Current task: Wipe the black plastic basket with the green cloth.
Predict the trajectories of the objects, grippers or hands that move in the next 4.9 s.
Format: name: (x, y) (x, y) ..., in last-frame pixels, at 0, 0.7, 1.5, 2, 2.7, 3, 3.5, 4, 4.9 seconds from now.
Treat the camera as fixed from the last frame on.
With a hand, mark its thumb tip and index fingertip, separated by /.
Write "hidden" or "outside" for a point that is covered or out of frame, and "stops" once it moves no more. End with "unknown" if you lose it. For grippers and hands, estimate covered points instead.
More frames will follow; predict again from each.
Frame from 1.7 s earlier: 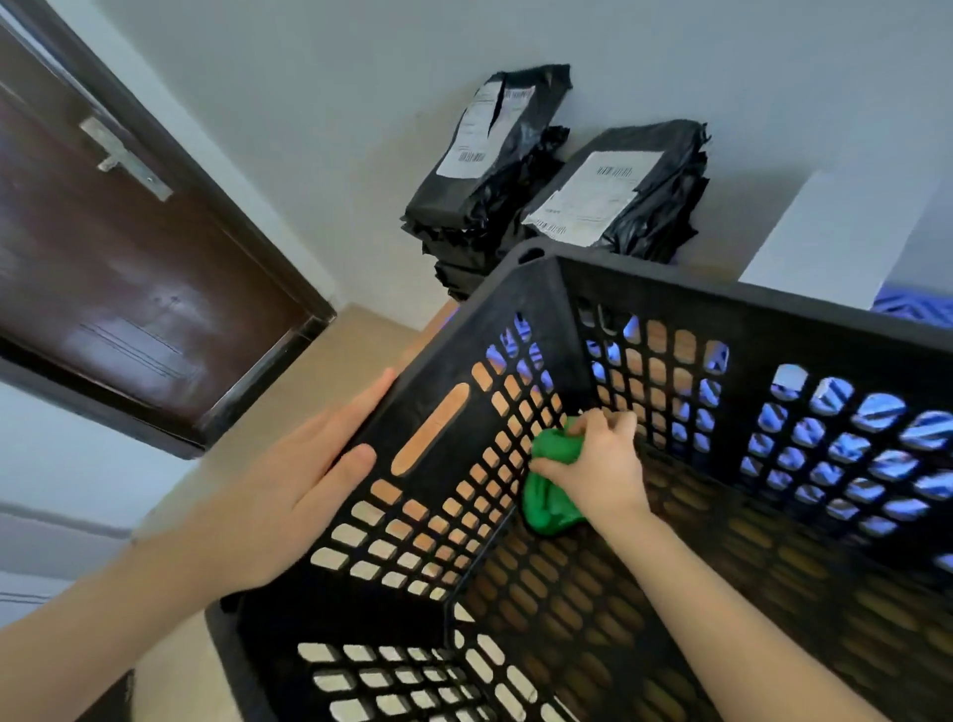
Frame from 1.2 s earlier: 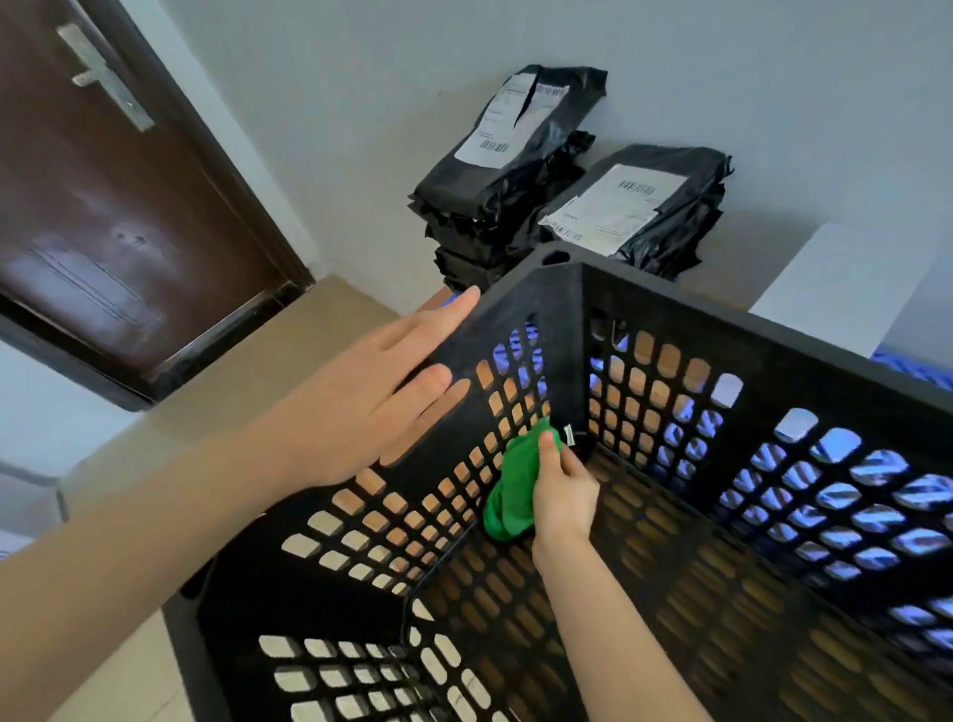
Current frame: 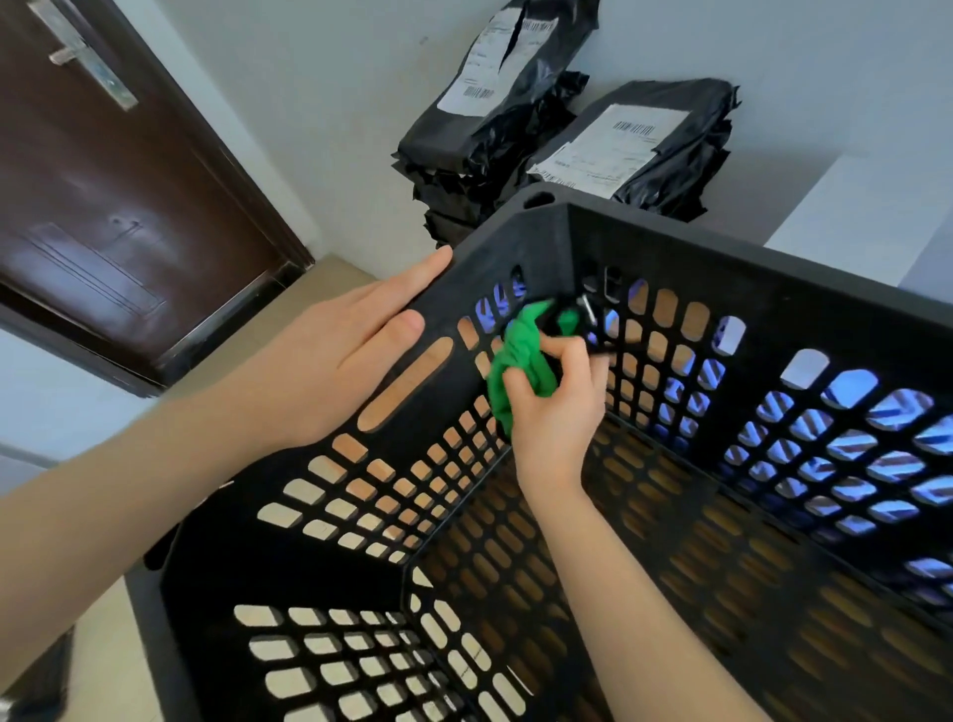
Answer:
green cloth with black trim: (526, 357) (504, 350) (484, 368) (463, 397) (465, 478) (410, 401) (456, 507) (404, 485) (396, 538)
left hand: (417, 303)/(447, 243) (414, 298)/(447, 242) (406, 288)/(443, 245) (404, 286)/(444, 247) (407, 286)/(447, 243) (402, 289)/(444, 247) (418, 304)/(455, 240) (415, 305)/(452, 241) (426, 315)/(450, 240)
right hand: (516, 371)/(533, 347) (489, 388)/(505, 350) (467, 406)/(482, 367) (438, 409)/(461, 368) (450, 480)/(464, 448) (398, 433)/(409, 391) (443, 523)/(451, 493) (400, 513)/(407, 478) (394, 570)/(393, 537)

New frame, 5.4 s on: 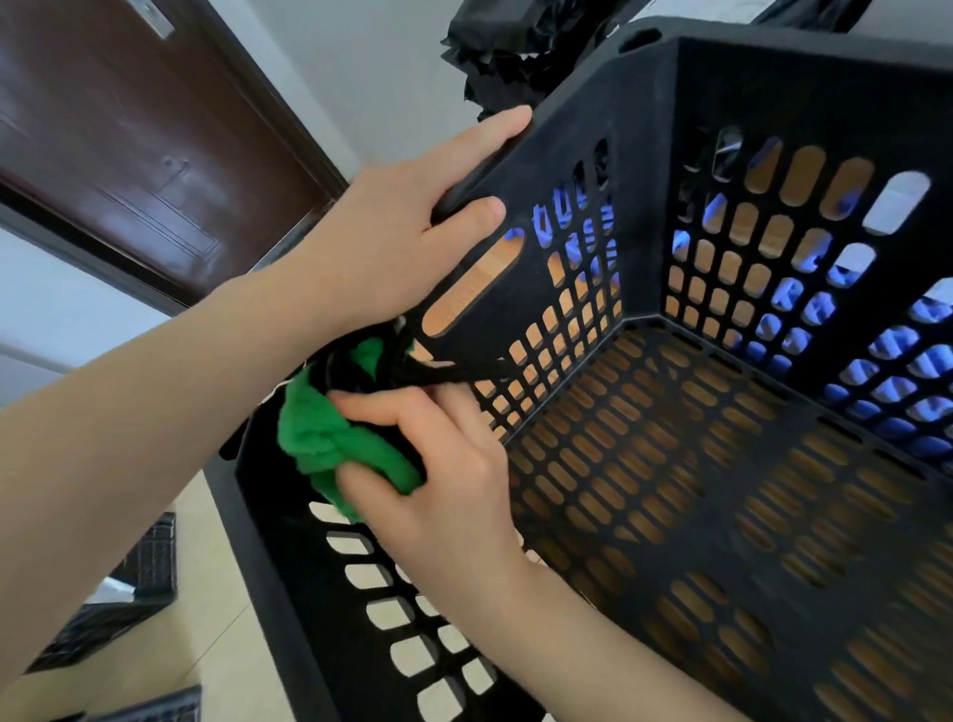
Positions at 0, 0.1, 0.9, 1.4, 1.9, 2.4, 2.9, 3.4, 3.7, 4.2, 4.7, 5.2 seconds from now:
green cloth with black trim: (345, 426) (356, 438) (306, 461) (459, 496) (403, 465) (469, 500) (541, 479) (838, 441) (899, 326) (828, 156) (815, 88) (765, 70)
left hand: (495, 193)/(526, 96) (494, 194)/(525, 97) (493, 188)/(527, 97) (494, 190)/(527, 99) (495, 194)/(524, 96) (503, 189)/(532, 82) (493, 184)/(511, 71) (494, 183)/(502, 60) (487, 208)/(508, 112) (609, 124)/outside (589, 129)/outside (604, 138)/outside
right hand: (359, 451)/(351, 396) (374, 464)/(356, 415) (358, 489)/(313, 432) (475, 523)/(451, 493) (420, 473)/(404, 461) (475, 521)/(462, 514) (577, 503)/(536, 461) (816, 526)/(798, 444) (890, 429)/(878, 310) (804, 277)/(827, 136) (816, 212)/(804, 97) (732, 180)/(758, 82)

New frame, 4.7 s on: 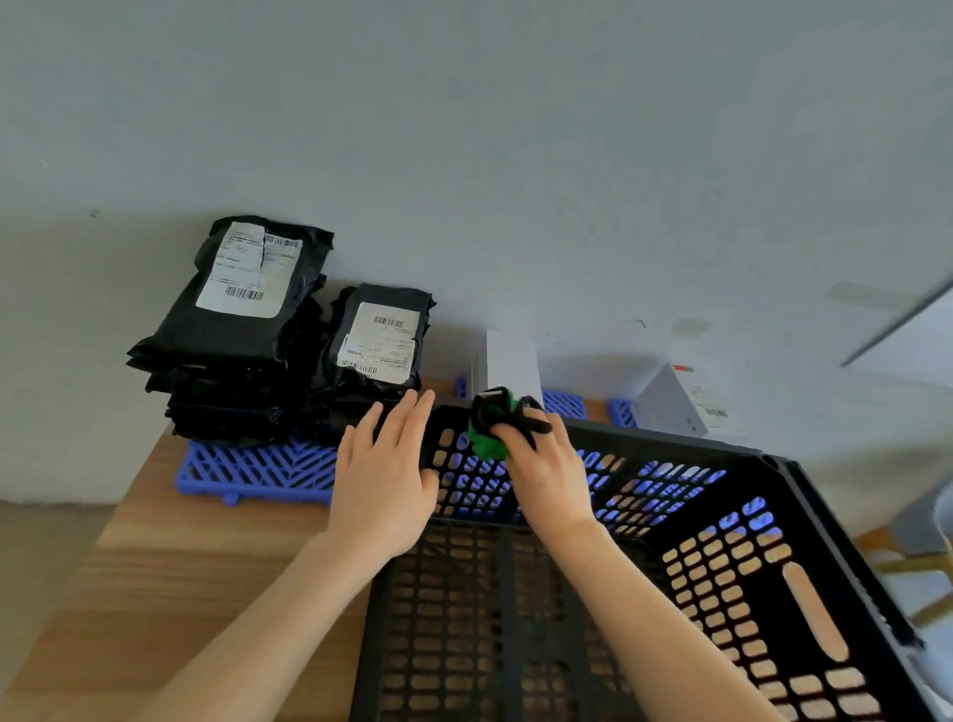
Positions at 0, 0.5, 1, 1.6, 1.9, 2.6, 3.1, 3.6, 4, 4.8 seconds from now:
green cloth with black trim: (500, 423) (484, 419) (585, 445) (463, 412) (462, 407) (455, 408) (553, 430) (723, 460) (656, 443) (450, 411)
left hand: (428, 458)/(422, 381) (439, 462)/(430, 390) (450, 473)/(447, 396) (448, 453)/(429, 361) (447, 452)/(441, 370) (457, 442)/(437, 373) (455, 456)/(461, 384) (443, 466)/(454, 392) (450, 465)/(456, 392) (443, 463)/(443, 359)
right hand: (521, 467)/(503, 429) (487, 461)/(487, 426) (591, 491)/(591, 451) (463, 435)/(473, 380) (457, 421)/(476, 383) (454, 425)/(464, 384) (567, 448)/(557, 402) (738, 484)/(729, 436) (663, 472)/(658, 426) (466, 427)/(458, 377)

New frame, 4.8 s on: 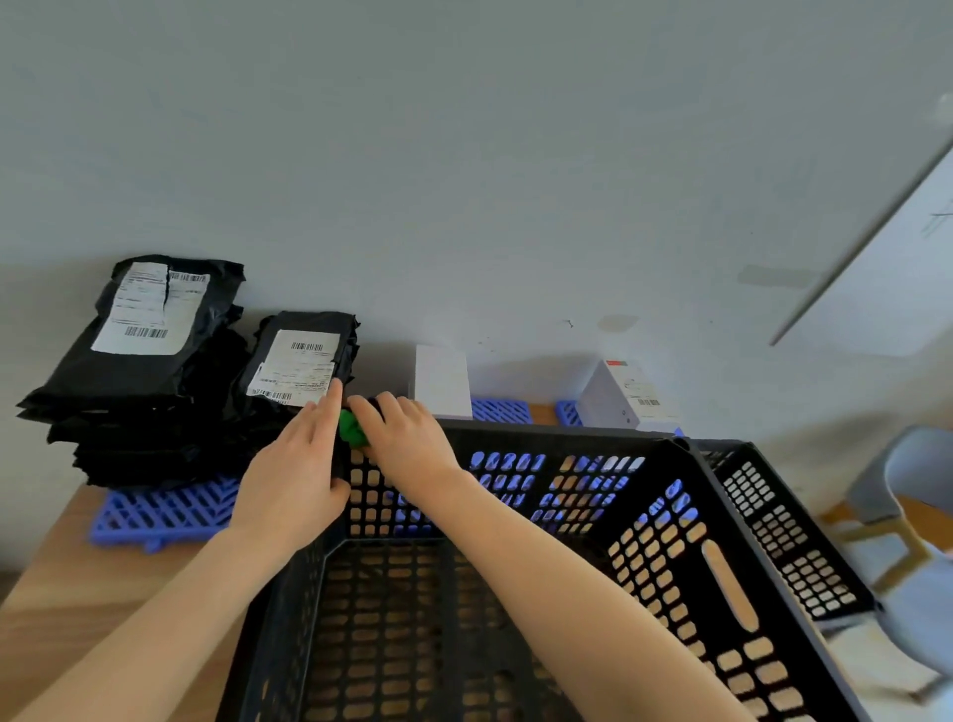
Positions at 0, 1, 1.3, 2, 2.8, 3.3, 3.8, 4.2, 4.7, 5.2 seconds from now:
green cloth with black trim: (351, 427) (617, 442) (612, 441) (376, 427) (610, 439) (543, 453) (367, 466) (350, 520) (375, 489) (387, 521)
left hand: (345, 480)/(330, 376) (335, 476)/(348, 391) (344, 482)/(351, 389) (354, 471)/(335, 374) (343, 475)/(332, 378) (342, 464)/(338, 380) (323, 463)/(329, 377) (318, 468)/(324, 384) (316, 468)/(330, 388) (322, 463)/(340, 391)
right hand: (370, 442)/(356, 393) (626, 464)/(612, 414) (616, 459)/(605, 418) (392, 445)/(379, 404) (615, 460)/(601, 416) (545, 477)/(550, 424) (382, 491)/(360, 453) (361, 513)/(341, 508) (395, 484)/(371, 478) (404, 513)/(382, 507)

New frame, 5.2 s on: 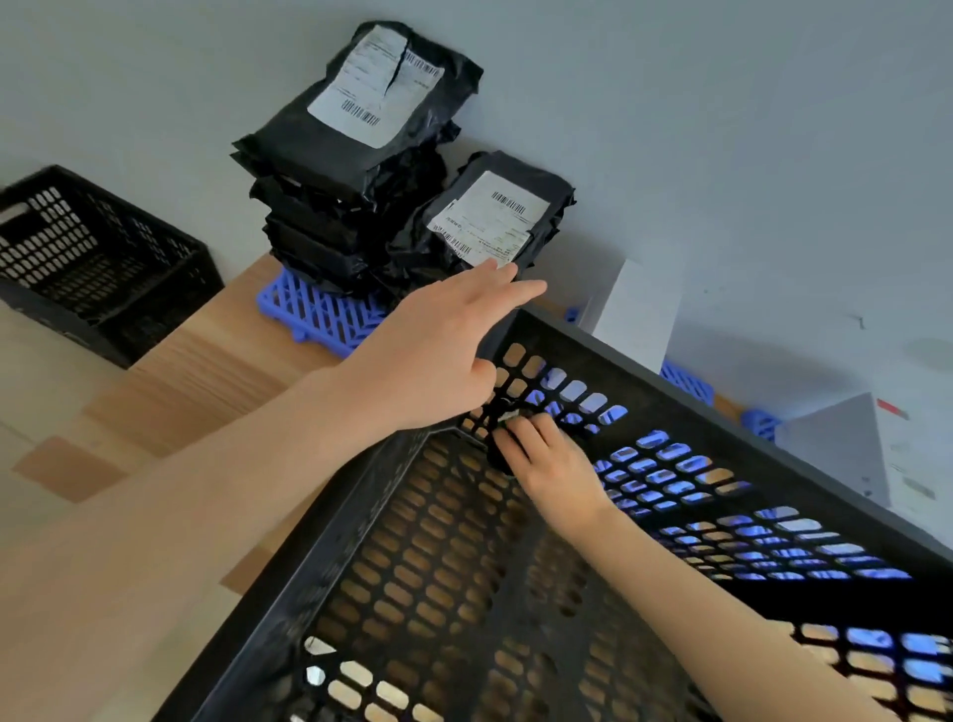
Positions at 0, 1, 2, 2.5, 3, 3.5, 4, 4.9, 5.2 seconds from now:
green cloth with black trim: (506, 442) (560, 460) (584, 460) (548, 484) (629, 452) (556, 482) (768, 522) (776, 533) (675, 554)
left hand: (476, 348)/(538, 270) (478, 350)/(534, 266) (485, 353)/(542, 269) (477, 353)/(534, 273) (486, 355)/(541, 269) (475, 363)/(530, 289) (468, 383)/(529, 300) (520, 385)/(564, 313) (522, 389)/(590, 325)
right hand: (528, 445)/(508, 424) (588, 485)/(568, 454) (615, 453)/(591, 431) (564, 475)/(556, 466) (635, 454)/(617, 443) (561, 500)/(563, 498) (787, 517)/(756, 493) (811, 540)/(781, 509) (668, 538)/(664, 537)

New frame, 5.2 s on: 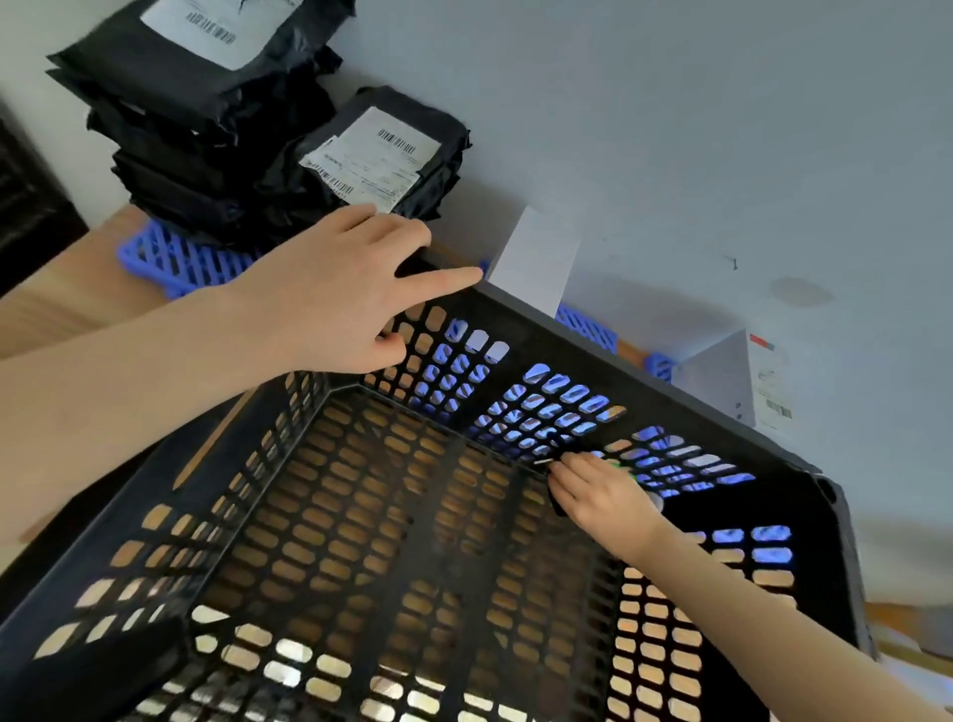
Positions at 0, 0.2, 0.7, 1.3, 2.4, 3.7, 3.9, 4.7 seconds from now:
green cloth with black trim: (569, 484) (549, 485) (651, 463) (561, 465) (606, 476) (641, 575) (635, 493) (735, 454)
left hand: (398, 327)/(464, 258) (403, 322)/(464, 259) (399, 330)/(462, 262) (396, 332)/(463, 264) (395, 343)/(464, 270) (576, 391)/(655, 347) (663, 426)/(743, 388) (723, 449)/(786, 428)
right hand: (561, 469)/(561, 471) (540, 491)/(544, 493) (667, 464)/(648, 445) (571, 471)/(560, 465) (646, 482)/(617, 474) (679, 576)/(670, 560) (682, 502)/(712, 536) (749, 465)/(772, 480)

